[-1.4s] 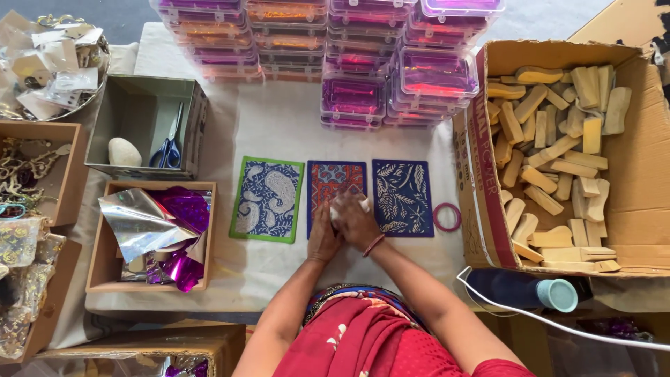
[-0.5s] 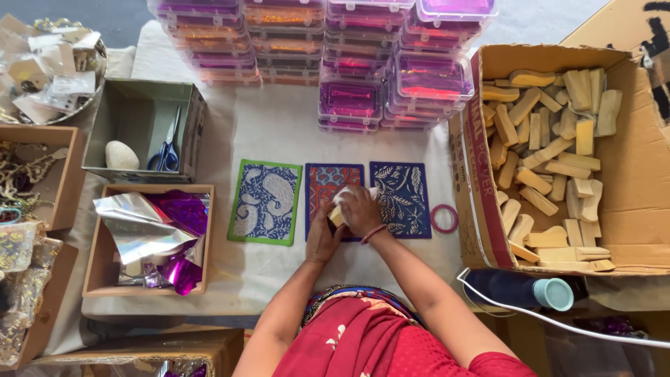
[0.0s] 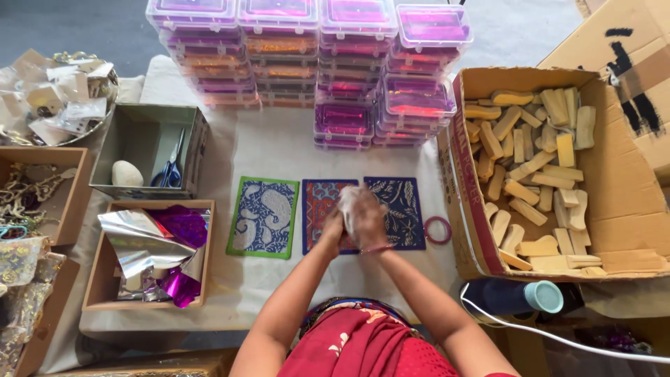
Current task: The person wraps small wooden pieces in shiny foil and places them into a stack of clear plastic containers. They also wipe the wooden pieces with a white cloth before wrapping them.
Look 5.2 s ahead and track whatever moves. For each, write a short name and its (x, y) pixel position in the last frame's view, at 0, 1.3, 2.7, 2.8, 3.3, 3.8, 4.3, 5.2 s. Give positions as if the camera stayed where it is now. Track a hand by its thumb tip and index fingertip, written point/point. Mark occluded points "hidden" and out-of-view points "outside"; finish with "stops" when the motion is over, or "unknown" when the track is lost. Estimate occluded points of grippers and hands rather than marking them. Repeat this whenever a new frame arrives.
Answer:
white cloth: (350, 205) (342, 180) (336, 201) (343, 189) (334, 197) (347, 211) (332, 213) (351, 181)
small wooden pieces: hidden (341, 212) (335, 178) (335, 177) (337, 173) (338, 181) (313, 197) (345, 223)
left hand: (349, 209)/(349, 201) (330, 203)/(340, 192) (323, 199)/(337, 186) (331, 202)/(341, 188) (330, 198)/(339, 183) (338, 198)/(328, 172) (292, 190)/(299, 167) (338, 209)/(345, 195)
right hand: (355, 203)/(359, 189) (331, 184)/(333, 174) (339, 211)/(331, 194) (340, 198)/(337, 183) (340, 211)/(337, 190) (348, 205)/(341, 189) (326, 215)/(327, 196) (357, 179)/(351, 162)

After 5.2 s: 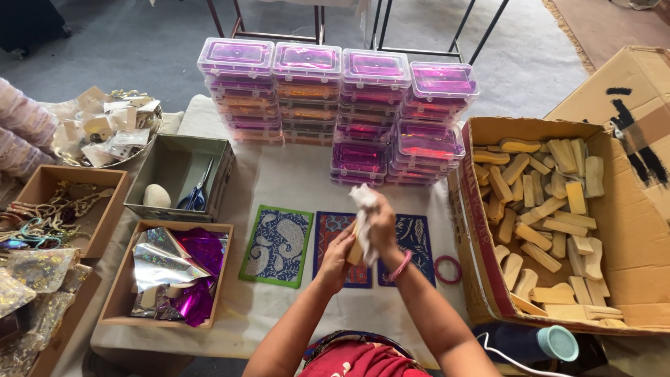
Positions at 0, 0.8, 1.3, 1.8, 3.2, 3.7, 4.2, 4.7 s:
white cloth: (364, 209) (359, 212) (335, 233) (352, 238) (365, 211) (365, 221) (365, 201) (337, 231)
small wooden pieces: (357, 249) (352, 230) (349, 217) (341, 214) (348, 237) (352, 239) (353, 240) (364, 213)
left hand: (351, 235)/(358, 222) (348, 231)/(357, 219) (336, 224)/(353, 221) (337, 220)/(329, 202) (339, 227)/(357, 224) (343, 230)/(355, 222) (344, 232)/(352, 222) (336, 227)/(354, 223)
right hand: (370, 208)/(365, 192) (350, 227)/(350, 220) (335, 252)/(331, 238) (345, 242)/(350, 224) (361, 211)/(367, 204) (363, 209)/(357, 211) (362, 207)/(364, 199) (338, 237)/(346, 221)

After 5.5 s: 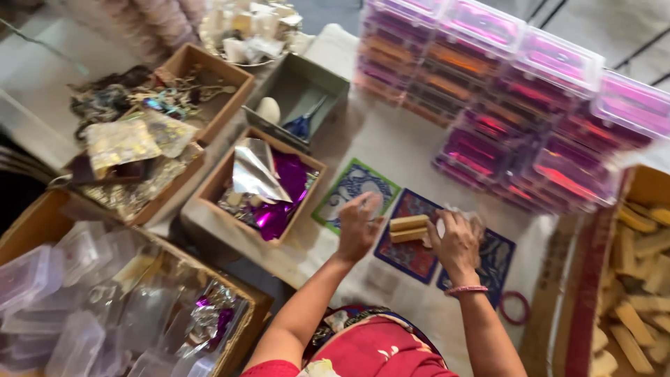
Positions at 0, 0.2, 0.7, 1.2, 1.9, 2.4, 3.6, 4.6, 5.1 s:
white cloth: (448, 225) (464, 235) stops
small wooden pieces: (409, 228) (406, 227) (398, 222) (398, 222) (398, 222) hidden (408, 200) (418, 231) (420, 235)
purple and silver foil sheet: (256, 172) (257, 176) (268, 172) (274, 158) (341, 158) (384, 187) (439, 215) stops
left hand: (383, 218)/(375, 196) (277, 197)/(243, 195) (266, 179)/(236, 168) (288, 183)/(248, 164) (303, 193)/(281, 176) (354, 178)/(351, 174) (405, 248)/(411, 235) (401, 239)/(408, 220) (396, 242)/(406, 225)
right hand: (428, 223)/(437, 215) (379, 223)/(381, 213) (291, 205)/(292, 197) (291, 168)/(291, 165) (389, 156)/(390, 151) (392, 229)/(395, 229) (403, 215)/(415, 195) (406, 244)/(418, 223) (418, 271)/(425, 253)

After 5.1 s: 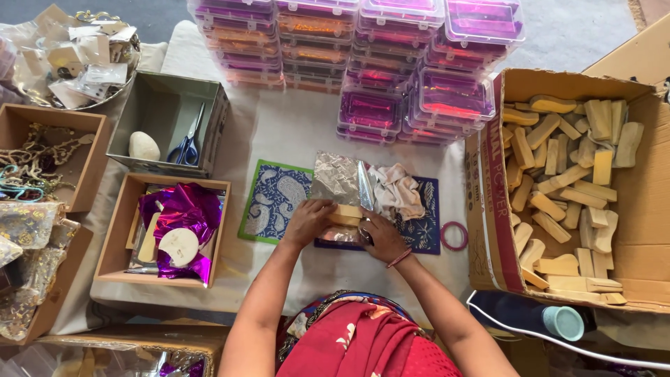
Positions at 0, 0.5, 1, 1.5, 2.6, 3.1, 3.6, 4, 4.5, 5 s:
purple and silver foil sheet: (342, 197) (344, 190) (351, 187) (351, 187) (359, 194) (357, 199) stops
left hand: (331, 226)/(335, 206) (328, 222)/(335, 205) (338, 206)/(337, 203) (341, 207)/(336, 206) (340, 215)/(346, 205) (345, 223)/(348, 207) (342, 224)/(346, 207) (346, 225)/(345, 208) (350, 219)/(348, 193) (346, 220)/(346, 193)
right hand: (361, 244)/(361, 226) (363, 226)/(366, 221) (356, 215)/(363, 198) (348, 222)/(347, 209) (353, 219)/(351, 203) (356, 221)/(353, 211) (352, 217)/(354, 210) (352, 224)/(351, 209) (357, 221)/(352, 209) (356, 215)/(350, 197)

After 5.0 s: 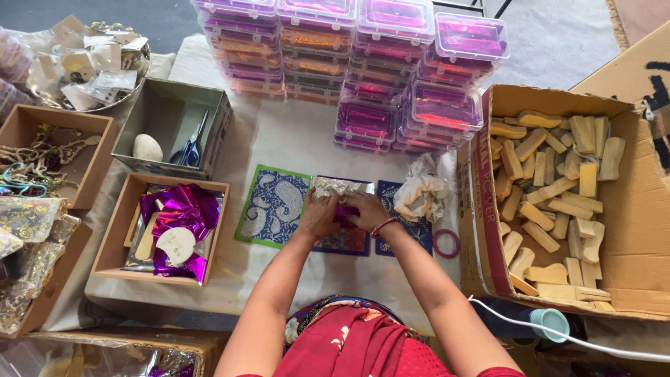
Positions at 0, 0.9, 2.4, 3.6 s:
left hand: (338, 224)/(338, 198) (339, 208)/(339, 200) (333, 209)/(338, 193) (334, 212)/(335, 211)

